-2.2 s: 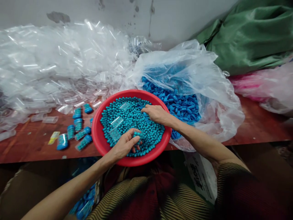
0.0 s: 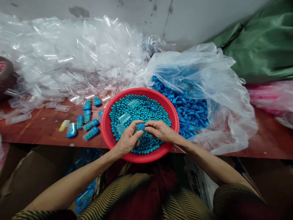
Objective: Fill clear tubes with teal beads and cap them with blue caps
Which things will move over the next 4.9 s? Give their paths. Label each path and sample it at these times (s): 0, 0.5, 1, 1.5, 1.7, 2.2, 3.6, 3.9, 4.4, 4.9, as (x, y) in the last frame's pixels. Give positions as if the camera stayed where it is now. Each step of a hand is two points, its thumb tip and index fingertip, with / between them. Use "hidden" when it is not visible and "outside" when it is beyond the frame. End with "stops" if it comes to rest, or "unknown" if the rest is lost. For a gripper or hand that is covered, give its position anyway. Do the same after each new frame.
clear tube of teal beads: (139, 132) (136, 132) (138, 129) (138, 132) (137, 132) (76, 120) (80, 120) stops
blue cap: (141, 127) (137, 127) (139, 125) (138, 127) (137, 128) (78, 116) (81, 114) stops
handful of blue caps: hidden hidden hidden hidden hidden hidden (178, 105) (183, 96) (154, 102) (152, 111)
left hand: (144, 130)/(144, 123) (142, 128)/(140, 124) (143, 129)/(141, 119) (145, 129)/(144, 127) (144, 129)/(144, 127) (82, 118)/(72, 107) (137, 130)/(137, 128) stops
right hand: (144, 129)/(144, 131) (143, 131)/(140, 131) (142, 128)/(139, 120) (136, 146)/(136, 118) (134, 145)/(134, 119) (153, 118)/(149, 114) (177, 107)/(177, 101) (180, 98)/(180, 94) (156, 107)/(154, 98) (143, 128)/(141, 128)

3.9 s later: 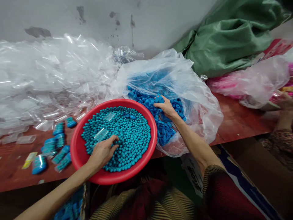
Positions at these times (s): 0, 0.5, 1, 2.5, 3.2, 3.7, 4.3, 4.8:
handful of blue caps: (159, 100) (130, 113) (126, 123) stops
clear tube of teal beads: (116, 142) (114, 143) (111, 144) (95, 153) (97, 153) (95, 154) (98, 152) (99, 152)
right hand: (154, 104)/(154, 99) (132, 118)/(129, 108) (122, 141)/(121, 142) (131, 138)/(136, 134) (137, 141)/(131, 144) (136, 149)/(137, 150) (129, 141)/(125, 138) (129, 141)/(128, 142)

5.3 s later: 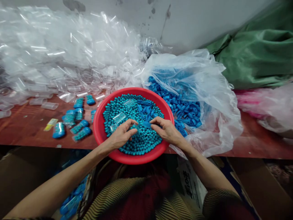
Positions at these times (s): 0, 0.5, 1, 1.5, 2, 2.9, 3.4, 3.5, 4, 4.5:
clear tube of teal beads: (135, 128) (132, 129) (131, 130) (131, 130) (130, 131) (52, 130) stops
blue cap: (147, 125) (136, 124) (134, 125) (132, 124) (131, 125) (52, 136) stops
clear tube of teal beads: hidden hidden hidden hidden hidden hidden (134, 125) (135, 127) (139, 132) (133, 132)
left hand: (139, 130)/(138, 126) (138, 129)/(138, 118) (137, 127)/(136, 122) (137, 128)/(137, 118) (138, 128)/(136, 125) (105, 124)/(106, 118) (131, 129)/(133, 121) (135, 131)/(137, 124) (139, 134)/(137, 135) (139, 131)/(136, 129)
right hand: (151, 126)/(149, 127) (141, 126)/(140, 129) (142, 127)/(137, 123) (128, 143)/(132, 117) (127, 143)/(130, 121) (138, 126)/(136, 127) (141, 128)/(136, 125) (141, 129)/(137, 126) (145, 138)/(145, 140) (147, 110)/(152, 106)

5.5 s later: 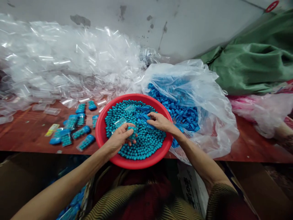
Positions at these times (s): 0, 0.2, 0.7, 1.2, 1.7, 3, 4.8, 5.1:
clear tube of teal beads: (132, 133) (134, 132) (132, 132) (134, 133) (135, 134) (132, 137) (83, 126) (62, 127)
blue cap: (146, 117) (142, 123) (138, 127) (136, 128) (136, 128) (133, 132) (85, 121) (59, 124)
left hand: (137, 130)/(135, 127) (139, 132)/(137, 128) (138, 132)/(135, 127) (139, 134)/(137, 124) (139, 136)/(138, 123) (137, 138)/(136, 128) (91, 124)/(88, 116) (97, 125)/(96, 116)
right hand: (147, 121)/(146, 119) (144, 130)/(143, 127) (141, 131)/(137, 128) (140, 131)/(138, 131) (141, 131)/(139, 133) (138, 135)/(135, 135) (144, 131)/(141, 125) (134, 127)/(133, 129)

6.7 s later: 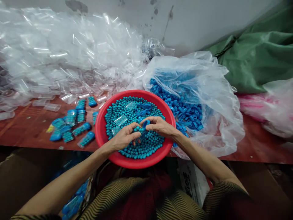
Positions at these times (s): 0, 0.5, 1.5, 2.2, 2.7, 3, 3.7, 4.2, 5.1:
clear tube of teal beads: (137, 131) (135, 132) (135, 132) (135, 130) (132, 131) (118, 127) (82, 119) stops
blue cap: (146, 124) (139, 129) (137, 127) (137, 125) (132, 127) (120, 122) (89, 116) stops
left hand: (142, 134)/(142, 130) (139, 133)/(139, 131) (140, 131)/(140, 124) (139, 131)/(138, 120) (138, 131)/(138, 126) (121, 127)/(121, 118) (124, 124)/(125, 118) (137, 132)/(137, 128) (138, 133)/(138, 127)
right hand: (144, 128)/(141, 125) (146, 133)/(137, 128) (142, 132)/(137, 132) (135, 134)/(133, 119) (126, 144)/(129, 120) (133, 137)/(134, 115) (136, 122)/(135, 123) (149, 125)/(145, 123) (151, 118)/(152, 120)

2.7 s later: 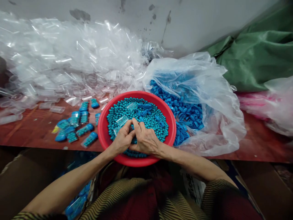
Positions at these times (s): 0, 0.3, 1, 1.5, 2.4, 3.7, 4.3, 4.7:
clear tube of teal beads: (134, 131) (119, 126) (86, 120) stops
blue cap: (133, 126) (122, 122) (92, 117) stops
blue cap: hidden hidden hidden hidden (151, 113) (138, 122) (136, 126) (135, 124)
left hand: (139, 130)/(139, 126) (122, 126)/(123, 118) (125, 124)/(127, 118) (138, 131)/(138, 128) (139, 133)/(139, 127) (140, 131)/(138, 124) (138, 130)/(138, 123) (136, 125)/(134, 120)
right hand: (128, 143)/(130, 120) (135, 136)/(135, 115) (137, 122)/(136, 123) (149, 124)/(146, 123) (152, 118)/(153, 120) (144, 121)/(140, 120) (140, 129)/(135, 130) (142, 127)/(140, 123)

